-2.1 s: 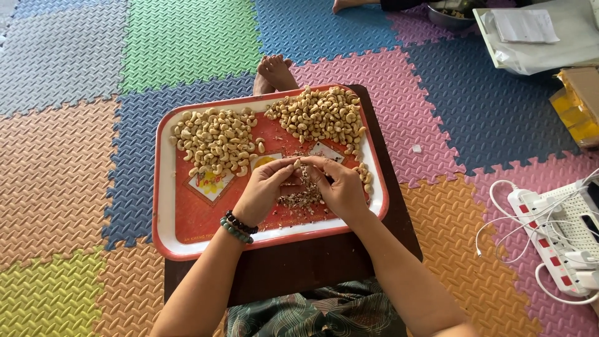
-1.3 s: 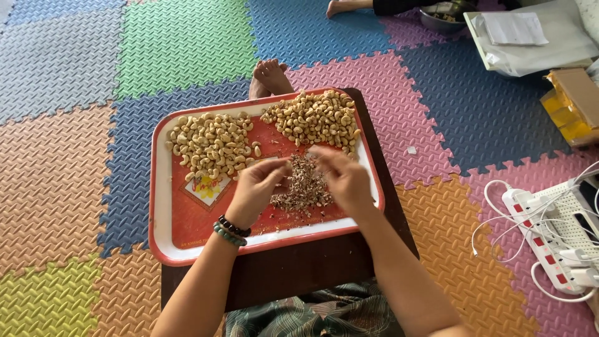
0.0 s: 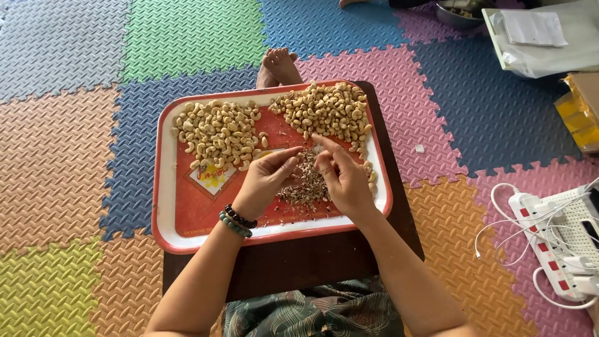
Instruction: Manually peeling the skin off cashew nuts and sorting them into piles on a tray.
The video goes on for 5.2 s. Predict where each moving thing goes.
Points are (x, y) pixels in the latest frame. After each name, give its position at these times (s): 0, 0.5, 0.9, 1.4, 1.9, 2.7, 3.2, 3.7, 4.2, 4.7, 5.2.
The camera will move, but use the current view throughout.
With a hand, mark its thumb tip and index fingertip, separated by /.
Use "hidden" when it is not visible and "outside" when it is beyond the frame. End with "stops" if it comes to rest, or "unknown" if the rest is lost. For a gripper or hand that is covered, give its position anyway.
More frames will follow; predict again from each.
small black peeling knife: (335, 167) (327, 174) (327, 176) (327, 177) (329, 175) (330, 176) (342, 179) (330, 175) (331, 177) stops
left hand: (292, 159)/(296, 148) (292, 163)/(296, 153) (292, 161)/(296, 154) (292, 162)/(296, 155) (294, 162)/(297, 155) (296, 164)/(298, 156) (296, 163)/(298, 160) (292, 160)/(298, 155) (292, 158)/(300, 160) (296, 162)/(297, 155) (307, 170)/(300, 159)
right hand: (318, 159)/(315, 136) (306, 171)/(302, 153) (310, 168)/(303, 156) (305, 170)/(300, 155) (309, 168)/(303, 153) (305, 171)/(302, 153) (315, 170)/(306, 157) (306, 169)/(303, 151) (314, 164)/(307, 153) (313, 166)/(307, 154) (310, 170)/(306, 159)

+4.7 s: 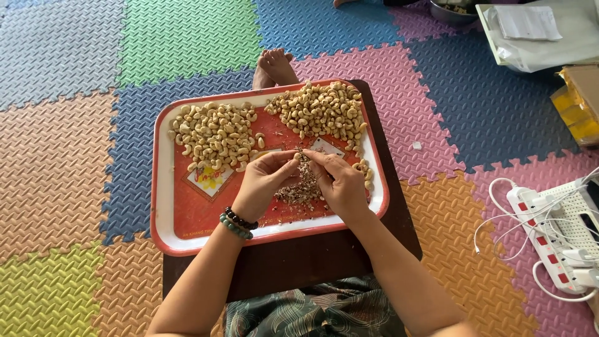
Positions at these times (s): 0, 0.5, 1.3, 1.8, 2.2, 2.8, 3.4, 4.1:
small black peeling knife: (330, 175) (330, 178) (331, 178) (357, 163) (378, 152) (362, 169) (351, 160) (347, 168)
cashew nut: (298, 156) (301, 162) (302, 160) (305, 168) hidden hidden hidden hidden
cashew nut: hidden hidden hidden hidden (345, 172) (344, 171) (336, 159) (305, 158)
left hand: (293, 161)/(294, 154) (304, 169)/(297, 158) (302, 170)/(296, 160) (305, 173)/(302, 168) (259, 141)/(249, 125) (298, 166)/(301, 158) (306, 172)/(312, 160) (300, 164)/(301, 151)
right hand: (309, 165)/(304, 153) (307, 168)/(302, 157) (311, 169)/(305, 156) (311, 169)/(306, 162) (363, 146)/(375, 120) (352, 179)/(342, 152) (340, 163)/(338, 140) (330, 158)/(327, 140)

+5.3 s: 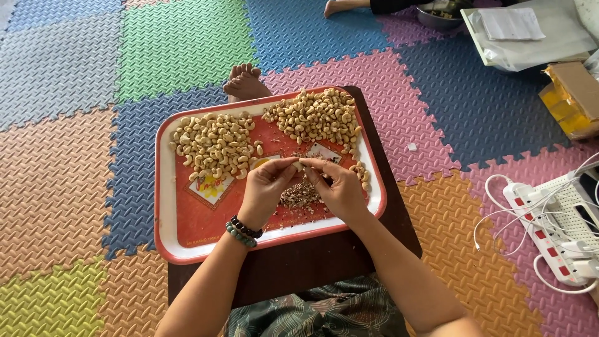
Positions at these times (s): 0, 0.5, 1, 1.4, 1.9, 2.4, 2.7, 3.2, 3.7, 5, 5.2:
cashew nut: (298, 166) (297, 165) (299, 166) (299, 162) (300, 165) (296, 164) (297, 165) (298, 166) (287, 158) stops
left hand: (290, 168)/(294, 159) (288, 166)/(292, 157) (293, 170)/(295, 154) (290, 169)/(294, 155) (296, 171)/(296, 158) (285, 163)/(293, 158) (286, 162)/(295, 159) (288, 163)/(297, 159) (279, 157)/(284, 144) (288, 162)/(295, 157) (288, 163)/(291, 155)

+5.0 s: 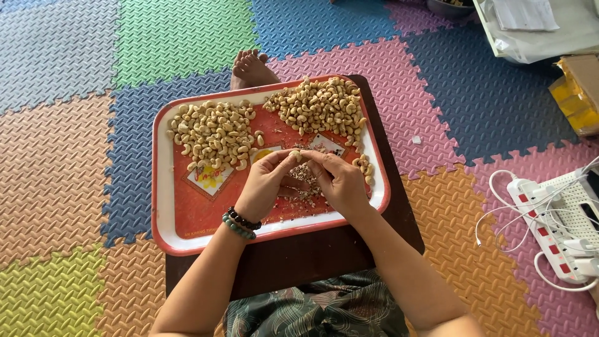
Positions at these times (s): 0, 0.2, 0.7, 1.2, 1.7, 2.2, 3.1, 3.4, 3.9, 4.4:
small black peeling knife: (328, 173) (326, 174) (347, 165) (349, 169) (337, 162) (333, 172) stops
cashew nut: (296, 154) (293, 153) (271, 143) hidden hidden hidden hidden hidden hidden hidden
cashew nut: hidden hidden hidden hidden (314, 158) (301, 152) stops
left hand: (291, 155)/(298, 151) (291, 157)/(295, 148) (270, 144)/(270, 137) (254, 153)/(261, 140) (304, 170)/(306, 155) (297, 156)/(298, 148) (299, 162)/(301, 154) stops
right hand: (309, 164)/(302, 154) (304, 166)/(296, 153) (328, 151)/(322, 139) (339, 183)/(329, 151) (313, 165)/(316, 131) (313, 161)/(307, 147) stops

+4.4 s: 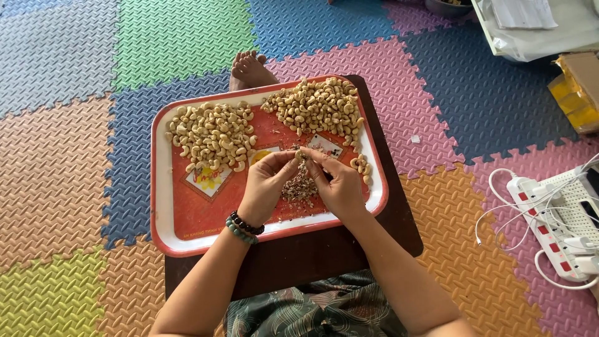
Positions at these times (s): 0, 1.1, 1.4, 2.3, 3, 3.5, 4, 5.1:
small black peeling knife: (328, 173) (372, 144) (371, 162) (325, 168) stops
cashew nut: hidden hidden (354, 161) (293, 152) (296, 150) (295, 154) stops
left hand: (297, 160)/(298, 153) (242, 139)/(243, 133) (262, 146)/(267, 139) (285, 154)/(288, 144) (291, 159)/(293, 142) (293, 161)/(294, 146) stops
right hand: (308, 162)/(302, 147) (359, 135)/(359, 112) (357, 169)/(350, 139) (299, 164)/(295, 152) (302, 164)/(299, 146) (301, 166)/(299, 148) (300, 164)/(298, 150) (306, 155)/(301, 150)

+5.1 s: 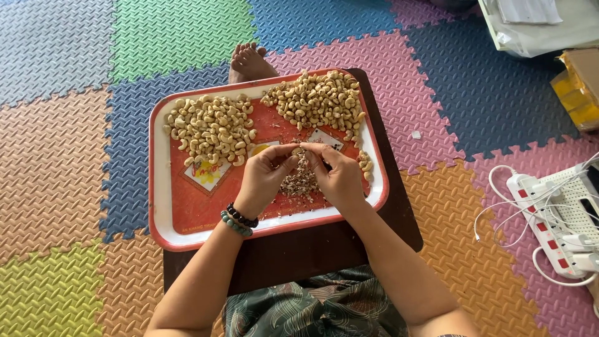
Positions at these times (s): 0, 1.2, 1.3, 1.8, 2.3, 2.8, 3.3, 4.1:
left hand: (294, 157)/(294, 146) (280, 147)/(287, 141) (283, 149)/(289, 139) (293, 161)/(291, 137) (295, 162)/(292, 144) (296, 163)/(293, 143) stops
right hand: (308, 152)/(302, 147) (298, 164)/(293, 151) (298, 161)/(294, 149) (302, 161)/(298, 145) (305, 161)/(297, 148) (303, 163)/(300, 147) (304, 161)/(299, 146) (301, 165)/(296, 150)

